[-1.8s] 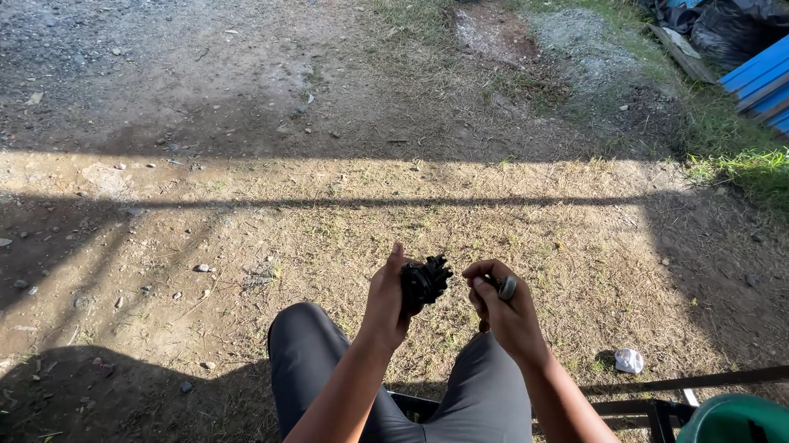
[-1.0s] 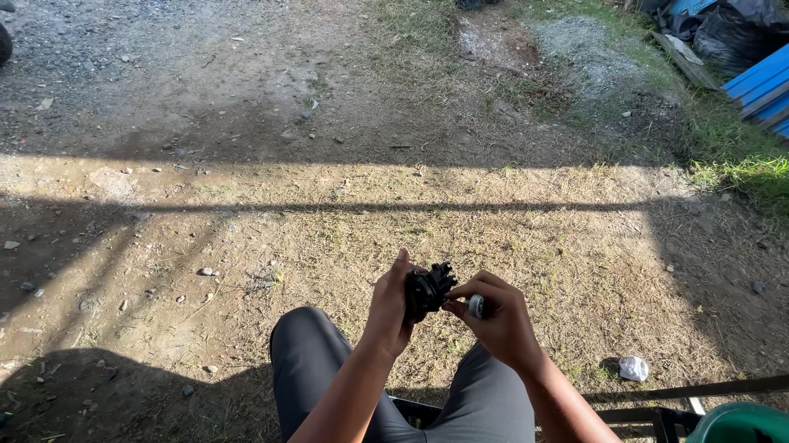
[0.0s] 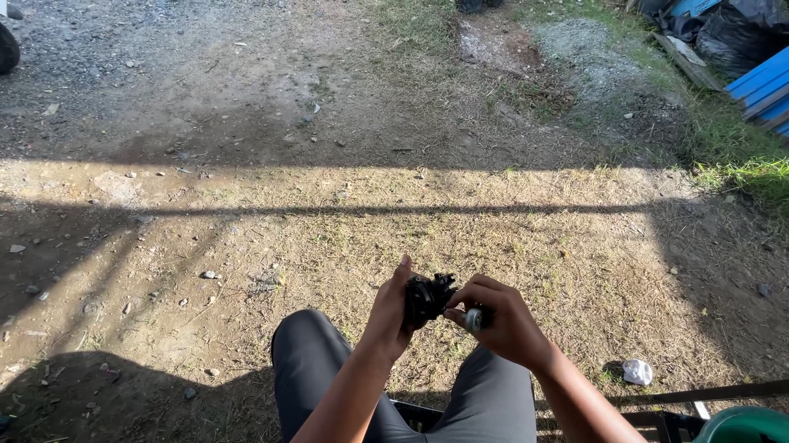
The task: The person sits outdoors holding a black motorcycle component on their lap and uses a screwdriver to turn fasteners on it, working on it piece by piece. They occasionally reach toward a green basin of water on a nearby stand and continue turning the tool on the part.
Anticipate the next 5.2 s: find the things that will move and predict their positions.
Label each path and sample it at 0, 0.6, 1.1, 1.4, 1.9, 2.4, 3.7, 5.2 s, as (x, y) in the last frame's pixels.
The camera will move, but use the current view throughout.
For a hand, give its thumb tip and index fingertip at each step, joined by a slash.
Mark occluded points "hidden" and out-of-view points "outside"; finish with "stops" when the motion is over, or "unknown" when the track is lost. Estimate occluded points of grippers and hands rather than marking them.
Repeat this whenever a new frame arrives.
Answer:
black motorcycle component: (428, 298) (402, 282) (420, 281) (420, 280) (427, 278) (425, 281) (427, 290) (426, 295)
ratchet driver with red and black handle: (478, 319) (482, 320) (479, 279) (484, 279) (486, 287) (476, 292) (490, 308) (490, 318)
left hand: (401, 261)/(424, 282) (378, 256)/(395, 272) (397, 250)/(410, 271) (396, 248)/(410, 270) (404, 247)/(426, 264) (407, 251)/(421, 268) (409, 258)/(433, 271) (409, 262)/(429, 275)
right hand: (454, 323)/(446, 309) (473, 302)/(466, 293) (454, 277)/(450, 269) (457, 281)/(459, 271) (457, 285)/(458, 274) (448, 285)/(454, 277) (455, 301)/(460, 294) (452, 306)/(454, 295)

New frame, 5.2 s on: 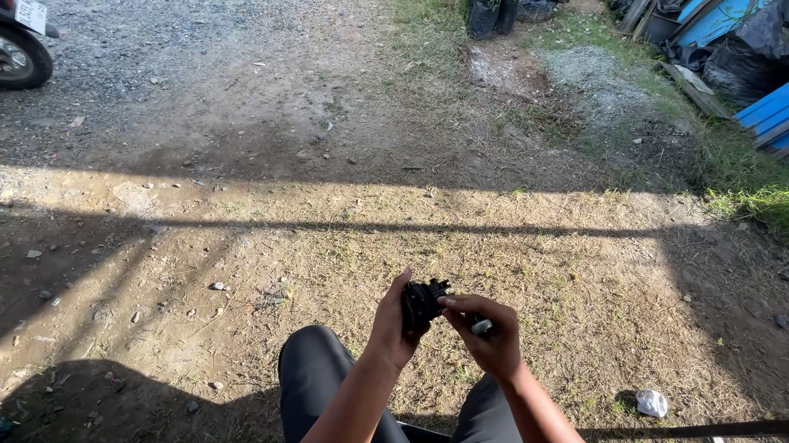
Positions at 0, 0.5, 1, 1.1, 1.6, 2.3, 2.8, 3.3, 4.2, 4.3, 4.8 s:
right hand: (446, 314)/(448, 303) (449, 312)/(447, 302) (447, 316)/(457, 310) (447, 316)/(458, 313) (448, 317)/(457, 311) (448, 314)/(452, 304) (449, 313)/(452, 301) (448, 313)/(453, 296) (454, 309)/(458, 291) (456, 310)/(456, 296) (452, 312)/(452, 298)

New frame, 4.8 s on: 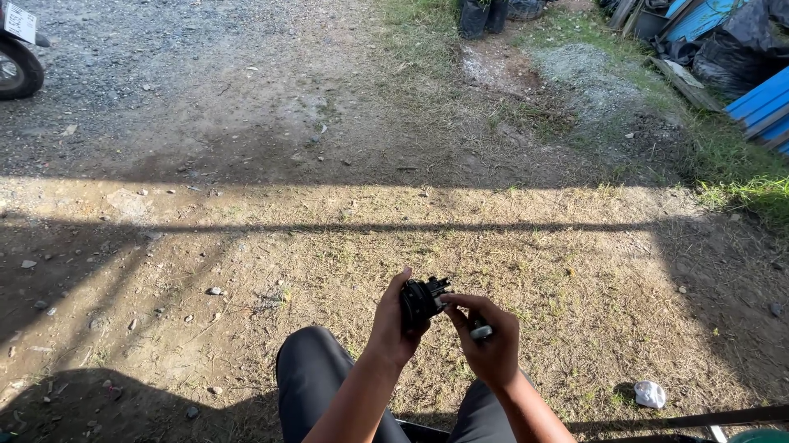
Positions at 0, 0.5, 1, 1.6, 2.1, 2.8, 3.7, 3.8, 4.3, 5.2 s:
right hand: (448, 313)/(447, 299) (446, 312)/(447, 296) (446, 312)/(450, 298) (447, 315)/(450, 301) (452, 313)/(453, 295) (452, 310)/(447, 291) (453, 309)/(452, 291) (455, 310)/(452, 288) (457, 308)/(458, 286) (461, 304)/(456, 299)

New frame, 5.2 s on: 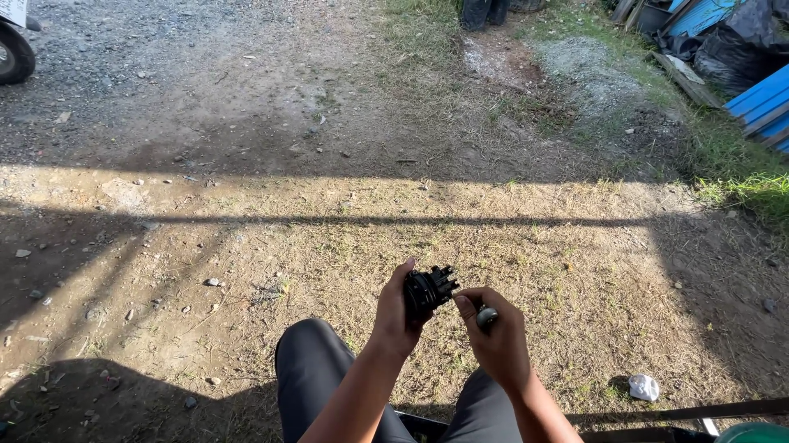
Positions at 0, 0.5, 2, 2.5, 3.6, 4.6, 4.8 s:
ratchet driver with red and black handle: (487, 319) (469, 324) stops
left hand: (409, 261)/(418, 275) (409, 265)/(419, 283) (417, 264)/(428, 280) (416, 266)/(434, 283) stops
right hand: (462, 297)/(457, 292) (449, 312)/(455, 300) (456, 317)/(460, 303) (455, 317)/(459, 306) (468, 328)/(454, 303) (472, 326)/(456, 304) (457, 318)/(464, 306)

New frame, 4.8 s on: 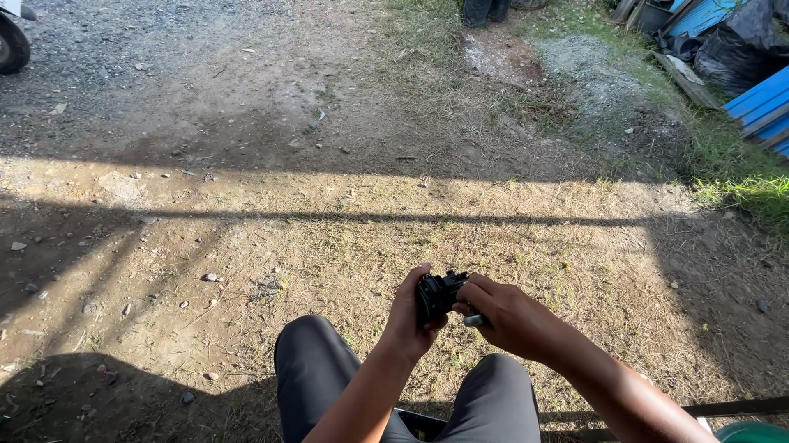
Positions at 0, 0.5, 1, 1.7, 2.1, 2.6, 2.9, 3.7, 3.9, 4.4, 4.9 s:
left hand: (423, 266)/(436, 281) (423, 266)/(438, 283) (423, 266)/(441, 283) (425, 267)/(443, 285) (424, 268)/(442, 284) (425, 266)/(445, 281) (425, 266)/(443, 282) (426, 267)/(445, 284) (426, 267)/(446, 284) (424, 264)/(444, 281) (408, 256)/(417, 271)
right hand: (459, 315)/(465, 303) (460, 321)/(463, 305) (459, 321)/(459, 305) (474, 331)/(460, 308) (462, 321)/(464, 306) (461, 321)/(466, 305) (464, 323)/(461, 305) (460, 320)/(469, 308) (462, 322)/(462, 306) (466, 316)/(466, 301) (480, 280)/(473, 285)

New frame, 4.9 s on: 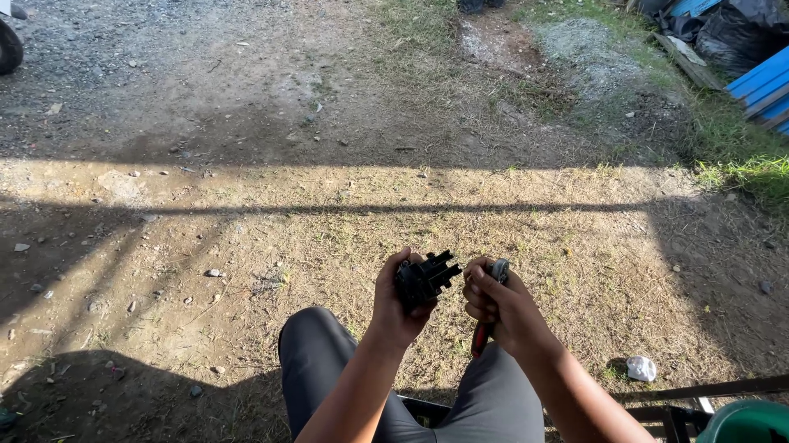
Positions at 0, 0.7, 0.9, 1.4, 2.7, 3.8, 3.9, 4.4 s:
black motorcycle component: (423, 278) (422, 271) (422, 274) (411, 263) (741, 321) (715, 291) (696, 282) (523, 236)
ratchet driver with red and black handle: (488, 310) (488, 303) (491, 304) (503, 303) outside outside outside (657, 305)
left hand: (404, 249)/(414, 264) (402, 243)/(415, 255) (400, 246)/(413, 258) (383, 248)/(400, 249) (724, 302)/(727, 307) (714, 269)/(711, 279) (692, 261)/(695, 273) (499, 225)/(510, 222)
right hand: (478, 272)/(471, 277) (479, 264)/(473, 276) (480, 265)/(474, 269) (488, 271)/(484, 267) outside outside outside (645, 275)/(639, 274)

